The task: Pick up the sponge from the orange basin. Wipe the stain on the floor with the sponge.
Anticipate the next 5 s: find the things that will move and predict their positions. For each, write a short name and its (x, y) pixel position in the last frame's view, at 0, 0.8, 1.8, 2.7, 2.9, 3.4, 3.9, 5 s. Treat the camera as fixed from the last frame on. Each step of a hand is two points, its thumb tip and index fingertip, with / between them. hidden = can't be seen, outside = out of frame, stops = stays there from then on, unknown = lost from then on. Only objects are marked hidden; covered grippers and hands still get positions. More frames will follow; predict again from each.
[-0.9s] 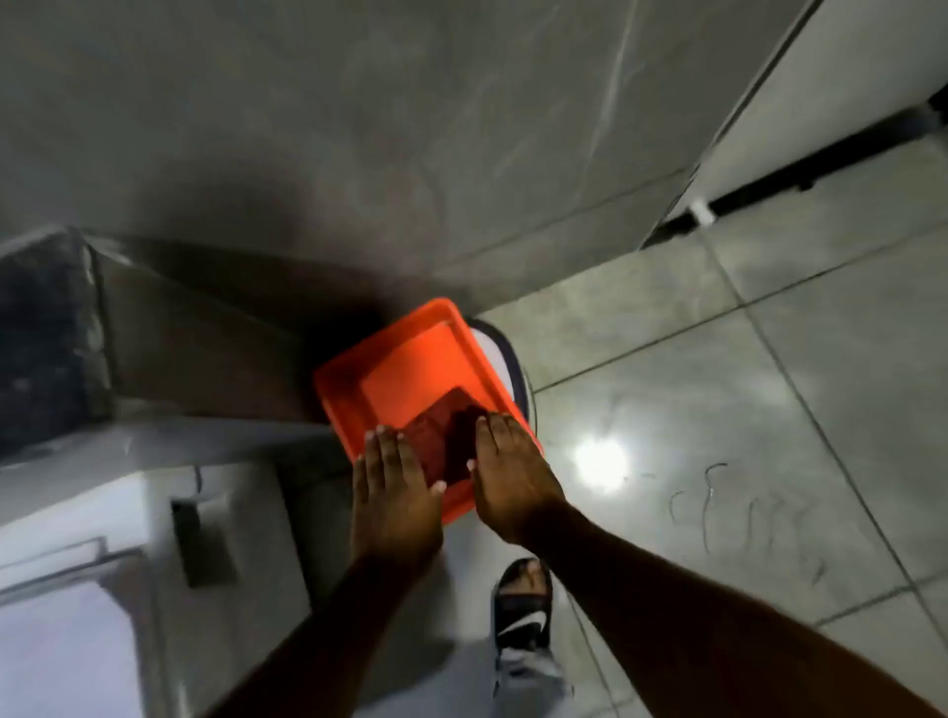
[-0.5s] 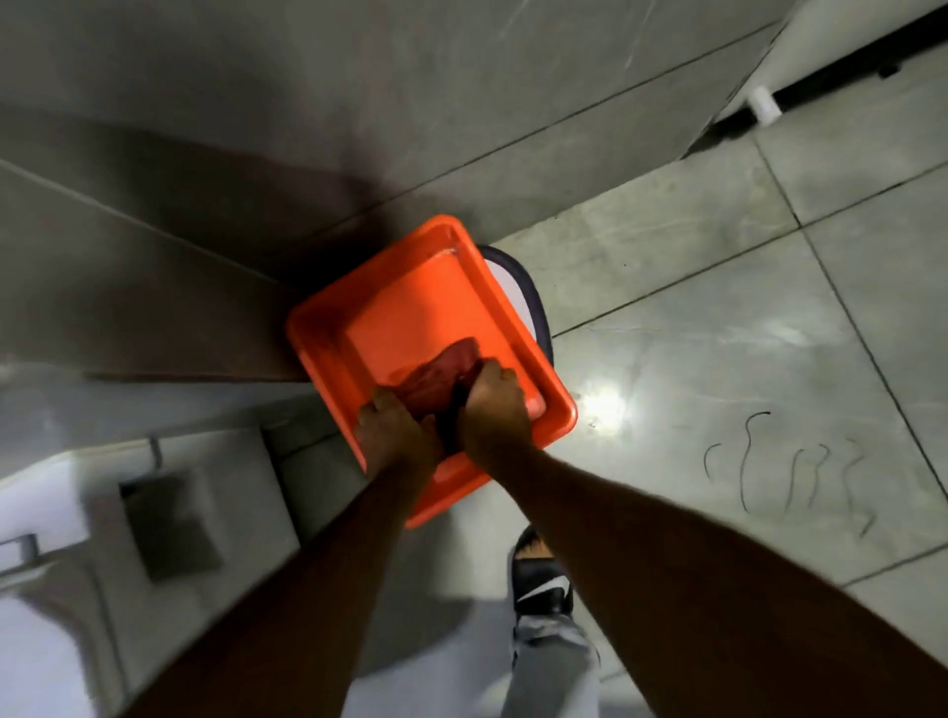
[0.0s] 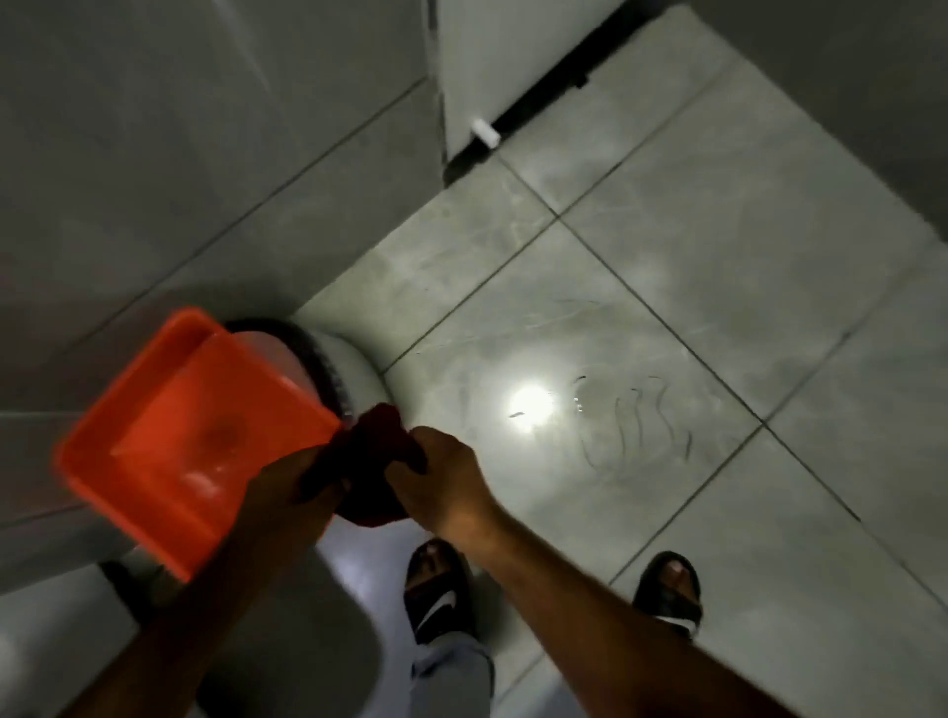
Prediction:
dark red sponge cloth: (370, 465) (683, 461) (633, 454) (547, 442) (571, 382) (674, 406) (553, 372) (591, 506)
left hand: (356, 476)/(353, 467) (555, 484)/(529, 424) (532, 487)/(499, 409) (531, 485)/(497, 411) (530, 488)/(496, 411) (530, 487)/(497, 409) (529, 489)/(495, 411) (555, 467)/(545, 479)
right hand: (394, 473)/(396, 471) (702, 474)/(697, 449) (624, 503)/(620, 461) (554, 472)/(537, 458) (582, 411)/(560, 391) (666, 435)/(665, 405) (546, 397)/(540, 371) (583, 493)/(585, 480)

